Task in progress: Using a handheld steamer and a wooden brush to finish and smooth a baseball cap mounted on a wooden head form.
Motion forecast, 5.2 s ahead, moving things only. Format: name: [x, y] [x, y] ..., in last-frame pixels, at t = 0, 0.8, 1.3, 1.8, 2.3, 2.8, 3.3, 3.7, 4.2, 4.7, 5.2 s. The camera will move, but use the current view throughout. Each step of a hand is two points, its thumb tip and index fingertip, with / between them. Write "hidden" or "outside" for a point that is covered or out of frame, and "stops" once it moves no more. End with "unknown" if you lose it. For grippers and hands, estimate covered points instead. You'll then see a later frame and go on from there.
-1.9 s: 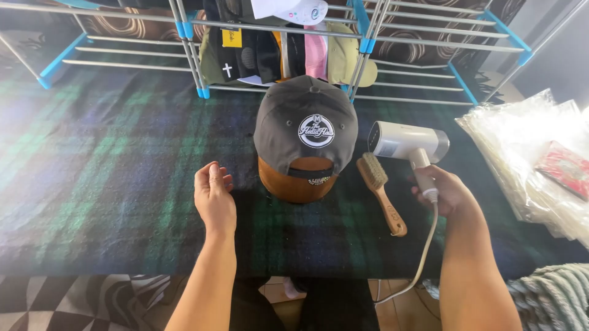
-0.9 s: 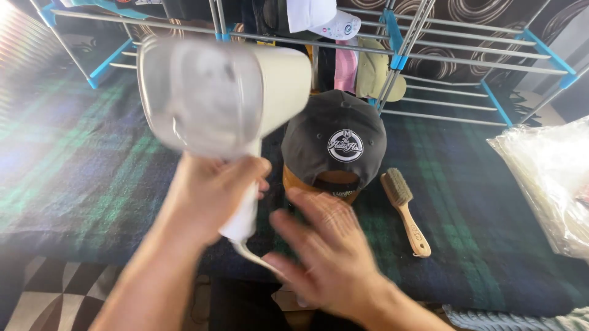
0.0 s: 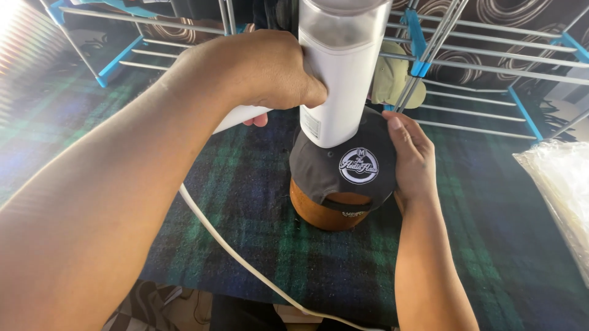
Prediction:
white handheld steamer: [336, 74] [241, 147] [231, 165] [306, 78] [256, 89] [238, 164] [337, 87] [338, 107] [262, 196] [258, 211] [245, 214]
left hand: [312, 89]/[292, 90] [247, 173]/[245, 184] [235, 192]/[227, 196] [290, 103]/[269, 111] [253, 118]/[243, 132] [240, 187]/[235, 196] [311, 115]/[280, 127] [313, 151]/[296, 150] [279, 212]/[275, 203] [279, 230]/[280, 238] [263, 236]/[263, 238]
right hand: [393, 119]/[382, 115] [396, 122]/[383, 113] [410, 127]/[391, 118] [411, 126]/[393, 120] [411, 130]/[389, 122] [417, 136]/[392, 128] [413, 131]/[391, 127] [411, 131]/[388, 128] [413, 133]/[388, 128] [414, 132]/[386, 131] [412, 133]/[384, 132]

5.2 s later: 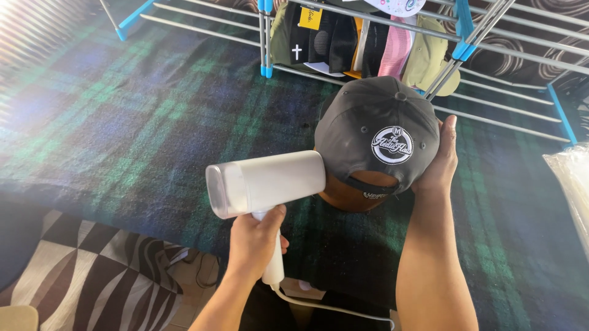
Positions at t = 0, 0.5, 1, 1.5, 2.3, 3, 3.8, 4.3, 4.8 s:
white handheld steamer: [264, 185] [289, 181] [255, 184] [275, 191] [280, 181] [297, 165] [357, 64] [273, 83] [274, 87]
left hand: [282, 208]/[280, 210] [314, 204]/[294, 166] [279, 207]/[280, 212] [298, 213]/[288, 199] [307, 204]/[298, 192] [321, 191]/[315, 177] [302, 106]/[283, 112] [273, 116]/[264, 108] [283, 142]/[281, 141]

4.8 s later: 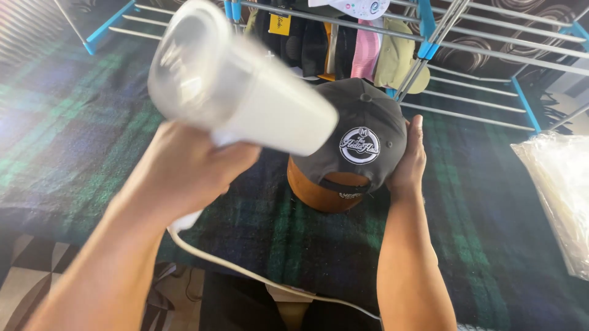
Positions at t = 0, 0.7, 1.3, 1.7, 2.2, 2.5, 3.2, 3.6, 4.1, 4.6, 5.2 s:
white handheld steamer: [235, 94] [430, 103] [372, 74] [371, 72] [370, 221] [414, 85] [421, 216] [535, 205] [492, 86] [470, 71] [455, 159]
left hand: [247, 148]/[249, 147] [362, 152]/[348, 146] [336, 124]/[304, 125] [339, 103]/[305, 117] [323, 226]/[302, 187] [357, 142]/[322, 115] [363, 229]/[340, 207] [477, 262]/[459, 203] [289, 161]/[289, 146] stops
right hand: [419, 117]/[389, 122] [406, 121]/[403, 111] [417, 122]/[391, 117] [418, 118]/[390, 113] [416, 123]/[408, 116] [415, 123]/[406, 117] [521, 223]/[527, 219] [485, 284]/[449, 288] [497, 120]/[484, 126] [476, 88]/[474, 95] [461, 170]/[435, 189]

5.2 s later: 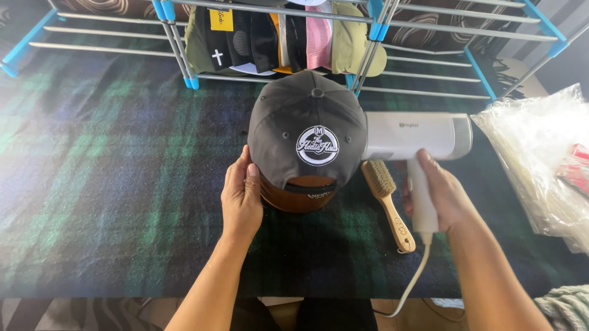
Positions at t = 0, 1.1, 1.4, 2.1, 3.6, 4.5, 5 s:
white handheld steamer: [417, 141] [445, 99] [420, 184] [417, 199] [401, 232] [427, 183] [433, 217]
right hand: [423, 152]/[402, 173] [433, 132]/[436, 151] [409, 207]/[397, 206] [388, 225]/[375, 227] [389, 252]/[381, 254] [403, 212]/[391, 218] [415, 240]/[398, 253]

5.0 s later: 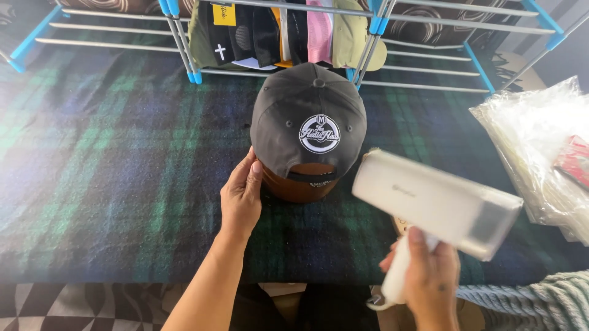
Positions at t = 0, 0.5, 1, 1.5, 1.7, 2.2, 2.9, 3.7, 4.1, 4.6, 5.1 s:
white handheld steamer: [433, 205] [418, 58] [410, 139] [457, 120] [424, 69] [432, 163] [441, 138] [438, 202] [433, 70] [401, 157] [448, 102]
right hand: [415, 226]/[399, 241] [412, 94]/[421, 90] [414, 146]/[397, 167] [446, 152]/[438, 173] [417, 104]/[414, 103] [418, 184]/[410, 184] [411, 177]/[400, 179] [413, 228]/[395, 254] [427, 104]/[428, 108] [410, 167]/[391, 191] [440, 157]/[446, 134]

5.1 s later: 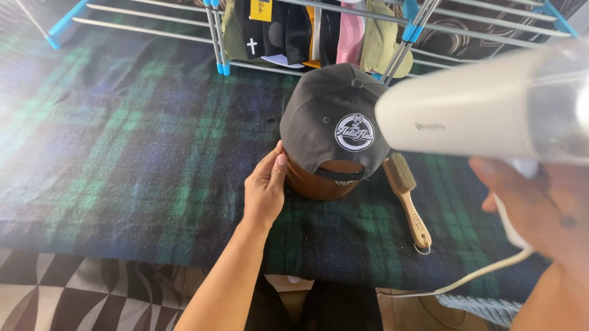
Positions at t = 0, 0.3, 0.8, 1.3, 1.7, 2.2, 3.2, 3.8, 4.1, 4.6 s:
white handheld steamer: [492, 110] [378, 53] [182, 107] [250, 228] [246, 193] [276, 231] [475, 167] [485, 163] stops
dark gray baseball cap with round white logo: [336, 122] [336, 122] [336, 122] [336, 122] [336, 122] [336, 122] [336, 122] [342, 123] [341, 122] [364, 78]
left hand: [282, 158]/[282, 145] [283, 159]/[283, 145] [201, 167]/[198, 152] [166, 178]/[176, 162] [170, 174]/[179, 160] [164, 180]/[173, 164] [281, 89]/[289, 105] [288, 107]/[284, 109] [284, 109]/[284, 112] [295, 72]/[291, 73]
right hand: [478, 164]/[483, 142] [389, 93]/[401, 57] [287, 123]/[298, 111] [328, 226]/[297, 201] [364, 186]/[338, 148] [310, 241]/[309, 205] [477, 174]/[473, 195] [417, 144]/[404, 149] [391, 144]/[382, 141] [419, 117]/[415, 115]

